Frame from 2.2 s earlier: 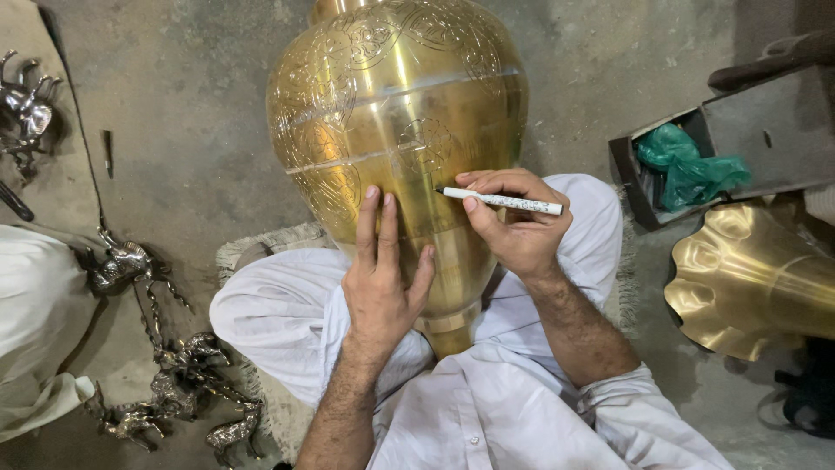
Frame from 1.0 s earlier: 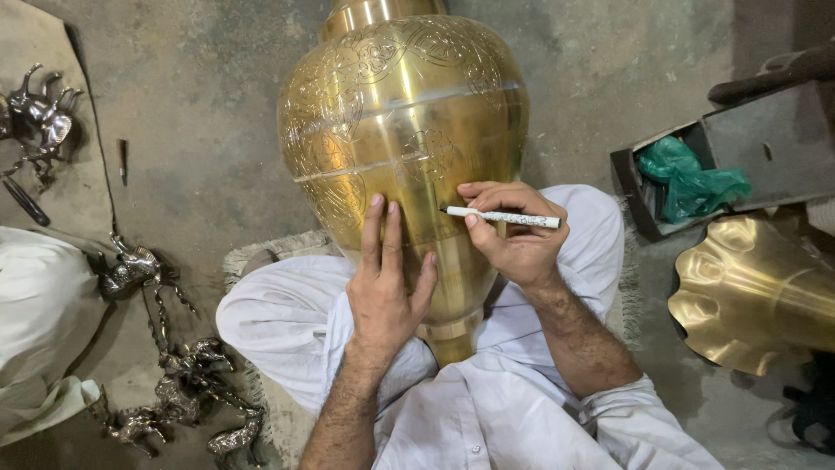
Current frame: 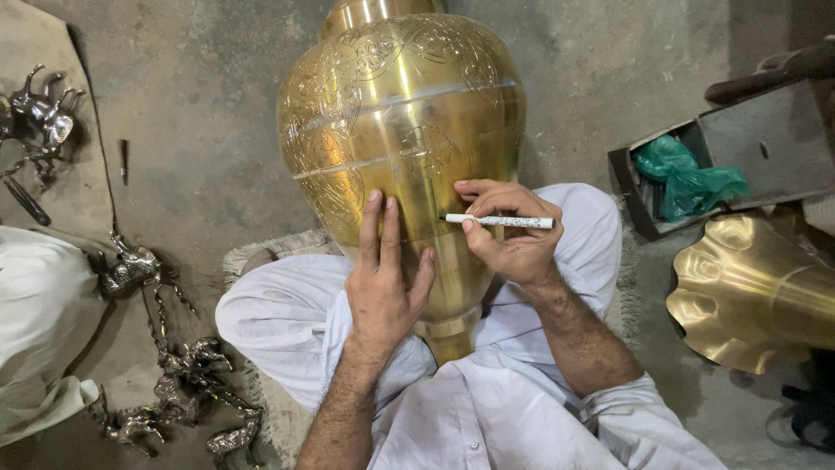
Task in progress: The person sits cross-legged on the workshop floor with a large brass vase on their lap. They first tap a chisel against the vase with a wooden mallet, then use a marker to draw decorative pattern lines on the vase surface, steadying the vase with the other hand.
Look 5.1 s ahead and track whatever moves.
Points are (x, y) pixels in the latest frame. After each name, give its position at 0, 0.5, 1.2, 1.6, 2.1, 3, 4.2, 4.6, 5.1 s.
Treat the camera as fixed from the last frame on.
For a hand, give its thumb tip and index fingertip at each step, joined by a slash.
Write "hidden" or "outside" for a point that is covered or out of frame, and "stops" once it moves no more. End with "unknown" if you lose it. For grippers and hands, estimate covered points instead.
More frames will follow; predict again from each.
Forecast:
white marker pen: (498, 219) (542, 181) (490, 68) (488, 73) (486, 74) (490, 81) (491, 90) (491, 96) (494, 103)
left hand: (430, 254)/(390, 199) (389, 251)/(334, 204) (416, 265)/(375, 205) stops
right hand: (468, 218)/(477, 211) (516, 182)/(528, 172) (457, 72)/(465, 61) (455, 81)/(464, 67) (453, 81)/(462, 67) (457, 88)/(463, 74) (461, 94)/(470, 81) (461, 101)/(468, 87) (461, 107)/(468, 93)

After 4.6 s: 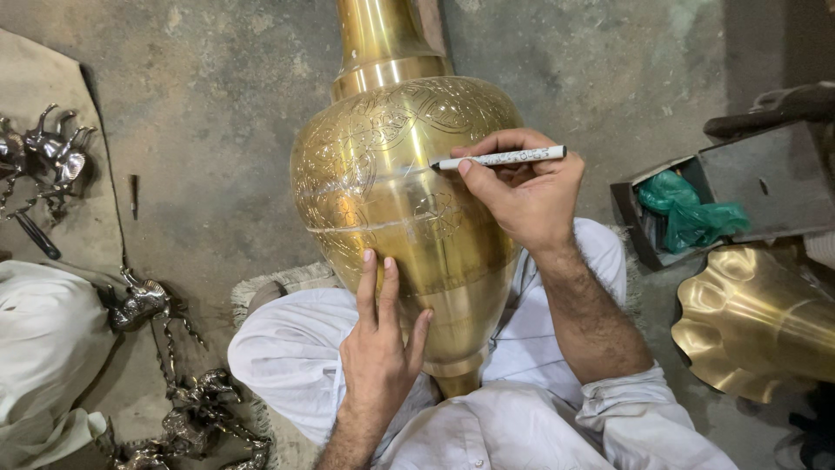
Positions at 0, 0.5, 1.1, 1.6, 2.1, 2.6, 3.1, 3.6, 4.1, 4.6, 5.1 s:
large engraved brass vase: (414, 201) (415, 202) (416, 203) (417, 202) (418, 204) (418, 202) (422, 204) (424, 204) (428, 204) (432, 208) (437, 211)
white marker pen: (498, 158) (502, 164) (502, 168) (505, 174) (506, 178) (507, 182) (507, 170) (507, 163) (511, 245) (546, 257) (545, 267)
left hand: (427, 314)/(386, 260) (428, 314)/(386, 260) (428, 314)/(388, 258) (430, 314)/(389, 258) (430, 313)/(389, 258) (431, 312)/(390, 257) (433, 307)/(392, 251) (434, 300)/(393, 242) (436, 294)/(399, 241) (441, 269)/(411, 215) (444, 275)/(425, 212)
right hand: (470, 162)/(476, 148) (469, 168)/(476, 154) (473, 170)/(478, 159) (474, 176)/(480, 163) (474, 179)/(482, 170) (475, 183)/(481, 173) (479, 171)/(484, 164) (476, 163)/(482, 155) (480, 242)/(489, 230) (524, 235)/(520, 231) (521, 244)/(520, 239)

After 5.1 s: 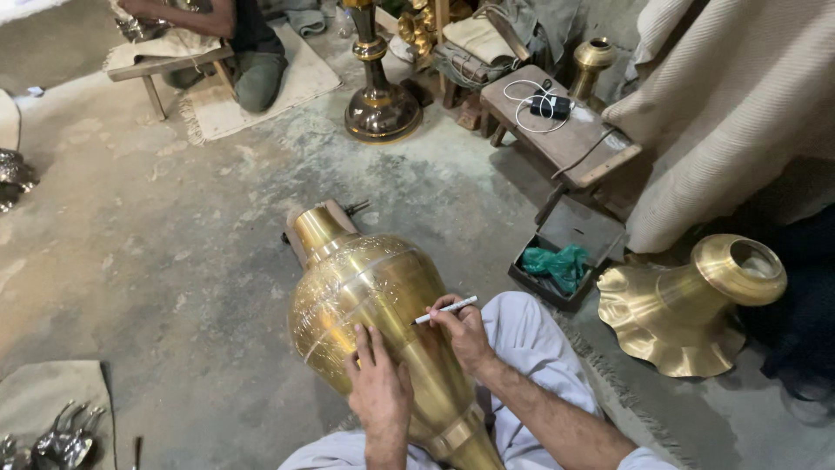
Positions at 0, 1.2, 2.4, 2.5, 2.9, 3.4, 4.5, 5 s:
large engraved brass vase: (378, 321) (379, 315) (370, 320) (369, 319) (367, 321) (364, 319) (357, 324) (356, 324)
white marker pen: (446, 309) (452, 309) (440, 283) (435, 280) (409, 277) (354, 279) (336, 295) (335, 298)
left hand: (404, 367)/(371, 324) (403, 369)/(375, 322) (405, 389)/(369, 358) (408, 388)/(371, 363) (430, 421)/(391, 407) (411, 402)/(373, 371) (406, 409)/(374, 373) (407, 410)/(373, 374)
right hand: (425, 302)/(424, 301) (434, 305)/(435, 299) (427, 293)/(424, 286) (423, 291)/(420, 284) (402, 293)/(397, 289) (356, 298)/(348, 295) (341, 307)/(331, 304) (341, 309)/(330, 305)

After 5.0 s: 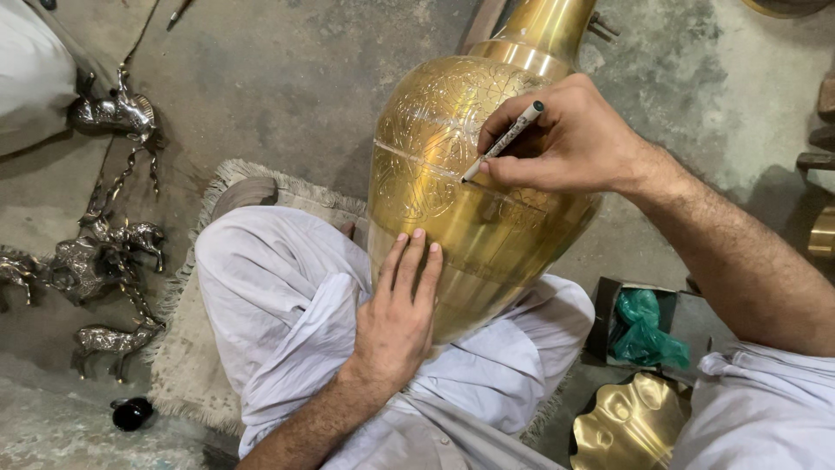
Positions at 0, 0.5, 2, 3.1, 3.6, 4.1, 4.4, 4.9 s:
white marker pen: (502, 144) (506, 145) (520, 151) (526, 151) (534, 155) (616, 203) (614, 199) (594, 191)
left hand: (420, 302)/(434, 245) (416, 302)/(433, 244) (419, 297)/(429, 242) (419, 300)/(428, 243) (418, 300)/(427, 244) (457, 293)/(452, 237) (453, 289)/(455, 232) (450, 291)/(455, 235)
right hand: (492, 164)/(487, 142) (496, 163)/(489, 144) (510, 171)/(499, 152) (514, 171)/(508, 153) (527, 175)/(515, 159) (583, 221)/(588, 206) (581, 218)/(582, 199) (563, 212)/(562, 191)

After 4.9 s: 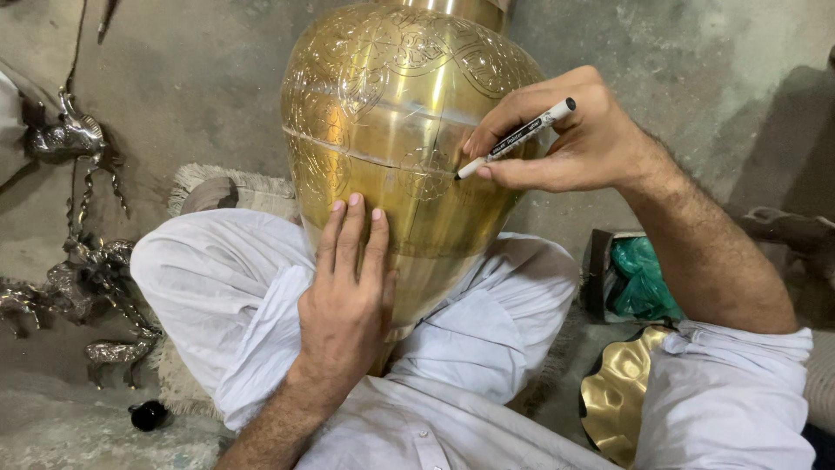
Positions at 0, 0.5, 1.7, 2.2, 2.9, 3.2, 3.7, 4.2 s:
white marker pen: (515, 140) (514, 142) (527, 146) (537, 147) (546, 149) (551, 150) (547, 148) (596, 137)
right hand: (485, 170)/(480, 145) (485, 172)/(479, 149) (499, 174)/(496, 159) (511, 174)/(507, 164) (522, 176)/(520, 166) (525, 177)/(523, 167) (519, 175)/(519, 161) (550, 159)/(559, 142)

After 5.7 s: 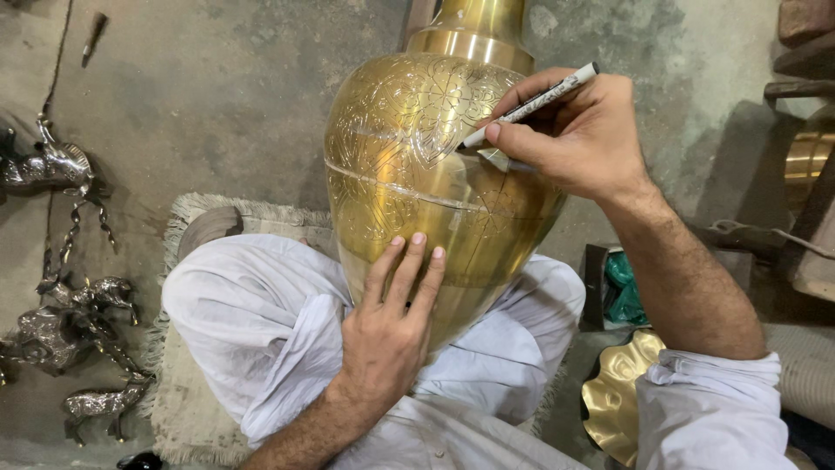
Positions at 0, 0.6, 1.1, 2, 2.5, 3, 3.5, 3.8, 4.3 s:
white marker pen: (527, 108) (527, 111) (528, 115) (533, 129) (531, 128) (573, 101) (526, 114) stops
right hand: (496, 130)/(498, 112) (496, 132)/(498, 115) (498, 135)/(494, 117) (507, 153)/(503, 135) (505, 150)/(503, 133) (536, 117)/(540, 99) (495, 135)/(498, 116) stops

